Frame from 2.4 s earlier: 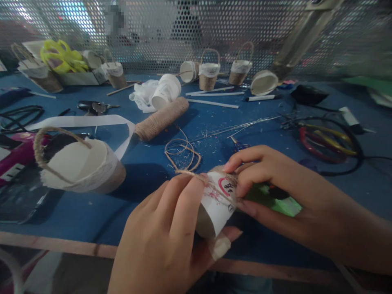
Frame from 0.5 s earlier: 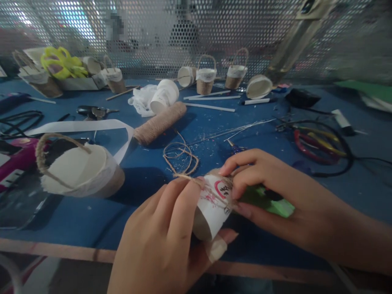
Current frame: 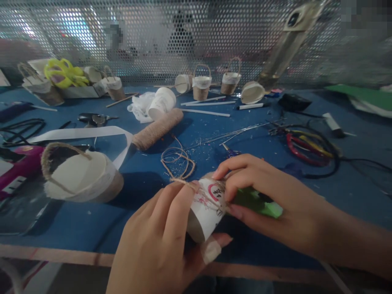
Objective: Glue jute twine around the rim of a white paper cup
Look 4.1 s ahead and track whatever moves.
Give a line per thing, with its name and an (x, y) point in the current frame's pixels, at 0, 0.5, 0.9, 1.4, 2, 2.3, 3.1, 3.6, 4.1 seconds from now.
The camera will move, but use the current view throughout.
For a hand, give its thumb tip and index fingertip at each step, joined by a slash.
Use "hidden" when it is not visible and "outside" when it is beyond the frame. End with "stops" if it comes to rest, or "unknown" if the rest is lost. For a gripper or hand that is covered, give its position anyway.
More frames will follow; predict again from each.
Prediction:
left hand: (227, 234)/(198, 190) (215, 221)/(198, 190) (204, 216)/(201, 191) (203, 215)/(200, 188) (204, 216)/(201, 187) stops
right hand: (227, 206)/(227, 205) (228, 202)/(227, 204) (225, 202)/(222, 192) (227, 204)/(215, 201) (228, 204)/(211, 200) (229, 205)/(211, 205) (228, 207)/(210, 198) (229, 211)/(216, 211) (227, 204)/(209, 195)

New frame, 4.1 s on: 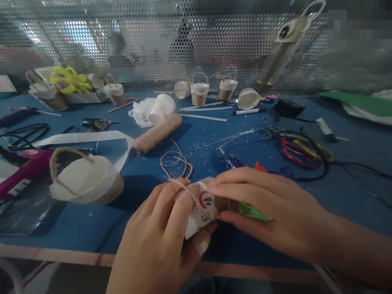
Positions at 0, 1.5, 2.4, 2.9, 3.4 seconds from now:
right hand: (222, 205)/(205, 196) (226, 207)/(213, 211) (224, 204)/(207, 200) (223, 205)/(210, 205) (235, 184)/(234, 192)

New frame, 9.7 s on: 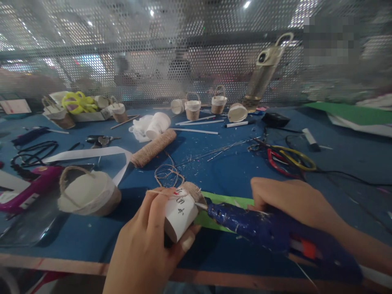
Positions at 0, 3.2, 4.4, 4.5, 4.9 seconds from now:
blue hot glue gun: (280, 234) (275, 233) (250, 200) (249, 199) (235, 189)
right hand: (259, 205)/(268, 215) (254, 194)/(262, 216) unknown

